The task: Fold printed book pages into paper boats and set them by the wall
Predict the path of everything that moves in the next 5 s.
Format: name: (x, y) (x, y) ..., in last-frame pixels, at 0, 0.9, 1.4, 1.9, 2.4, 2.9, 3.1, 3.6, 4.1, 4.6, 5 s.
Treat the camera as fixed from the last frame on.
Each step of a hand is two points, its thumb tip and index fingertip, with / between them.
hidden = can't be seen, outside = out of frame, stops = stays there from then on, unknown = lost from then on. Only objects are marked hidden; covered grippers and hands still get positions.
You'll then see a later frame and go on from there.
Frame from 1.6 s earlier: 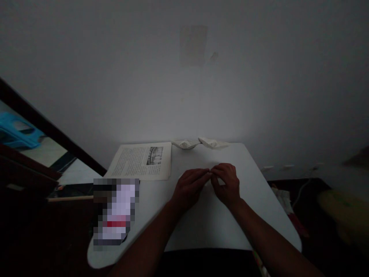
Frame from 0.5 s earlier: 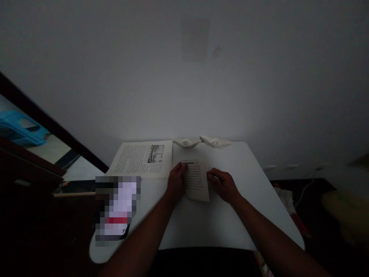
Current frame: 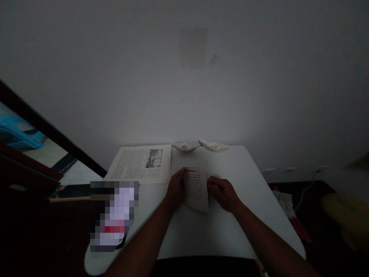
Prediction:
folded printed book page: (196, 189) (203, 183) (203, 176) (195, 168) (199, 172) (200, 175) (201, 177) (197, 171) (198, 170) stops
left hand: (186, 168)/(192, 175) (190, 172)/(192, 183) (187, 169)/(189, 178) (184, 167)/(189, 172) (189, 178)/(191, 173) (188, 182)/(190, 173) (191, 180)/(191, 176) (186, 173)/(187, 175) (187, 174)/(186, 174) (189, 184)/(191, 180) (190, 179)/(189, 180)
right hand: (208, 185)/(205, 190) (212, 177)/(213, 181) (212, 174)/(206, 169) (205, 180)/(199, 168) (205, 179)/(202, 176) (207, 182)/(205, 181) (207, 182)/(205, 181) (206, 188)/(203, 185) (201, 192)/(200, 189) (203, 183)/(202, 184) (205, 178)/(208, 184)

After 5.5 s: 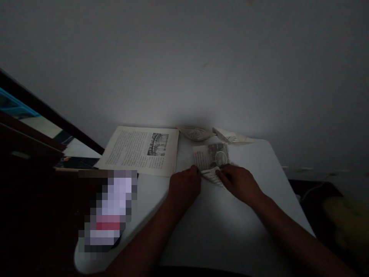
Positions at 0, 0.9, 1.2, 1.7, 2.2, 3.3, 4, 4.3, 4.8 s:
left hand: (200, 174)/(197, 174) (220, 198)/(217, 179) (221, 198)/(218, 179) (221, 198)/(218, 180) (221, 198)/(219, 179) (220, 197)/(214, 177) stops

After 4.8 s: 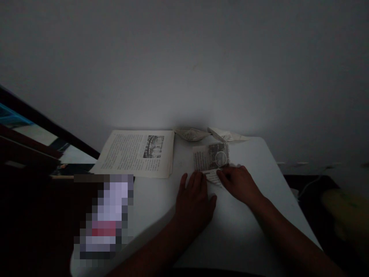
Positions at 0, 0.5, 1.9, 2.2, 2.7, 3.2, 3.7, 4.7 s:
left hand: (214, 196)/(208, 177) (216, 200)/(205, 176) (213, 204)/(204, 179) (212, 202)/(204, 178) (210, 200)/(205, 179) (211, 200)/(208, 181) (217, 208)/(214, 185) (198, 186)/(202, 181)
right hand: (218, 171)/(222, 182) (218, 172)/(223, 182) (218, 171)/(223, 182) (218, 171)/(223, 182) (218, 171)/(223, 182) (218, 171)/(223, 182) (217, 172)/(223, 182) (223, 190)/(230, 185)

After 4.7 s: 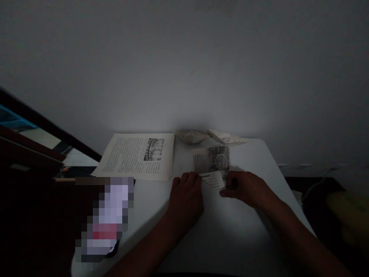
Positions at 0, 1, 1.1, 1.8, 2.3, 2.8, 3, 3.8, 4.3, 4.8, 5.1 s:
folded printed book page: (213, 168) (219, 172) (220, 166) (218, 183) (213, 183) (210, 181) (211, 181) (219, 186) (216, 173) (213, 170) (212, 169)
left hand: (198, 189)/(202, 183) (198, 182)/(202, 176) (197, 179)/(197, 172) (193, 177)/(195, 171) (186, 170)/(192, 169) (195, 175)/(195, 172) (196, 178)/(197, 174) (192, 185)/(203, 184) (196, 188)/(198, 184) (196, 180)/(194, 181) (196, 178)/(195, 178)
right hand: (223, 193)/(230, 188) (230, 167)/(234, 154) (232, 167)/(237, 154) (233, 180)/(233, 173) (229, 181)/(226, 179) (222, 190)/(215, 180) (223, 193)/(215, 185) (227, 187)/(223, 181) (225, 184)/(225, 181) unknown

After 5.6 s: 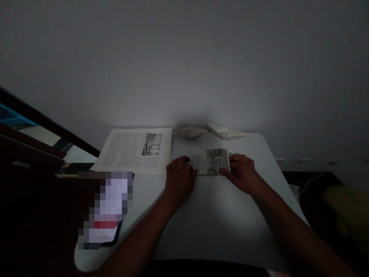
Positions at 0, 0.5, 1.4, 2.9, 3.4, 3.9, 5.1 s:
folded printed book page: (210, 163) (210, 163) (207, 160) (208, 162) (211, 174) (213, 177) (213, 190)
right hand: (221, 170)/(223, 171) (220, 168)/(227, 162) (203, 179)/(205, 179) (215, 172)/(209, 145) (226, 182)/(220, 185) (218, 201)/(213, 191) (201, 171)/(201, 173)

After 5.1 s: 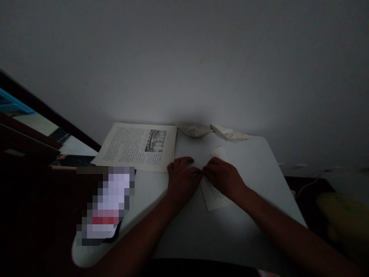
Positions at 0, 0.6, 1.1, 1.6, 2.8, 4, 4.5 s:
folded printed book page: (216, 190) (221, 182) (214, 183) (215, 187) (218, 186) (222, 183) (224, 180)
left hand: (201, 175)/(201, 173) (201, 175)/(201, 174) (201, 175)/(201, 174) (201, 175)/(201, 174) (199, 175)/(202, 172) (200, 196)/(207, 175) (209, 205)/(214, 183)
right hand: (205, 171)/(204, 172) (210, 152)/(210, 153) (207, 179)/(205, 168) (209, 164)/(209, 154) (206, 159)/(211, 152) (225, 155)/(216, 149) (225, 152)/(219, 149)

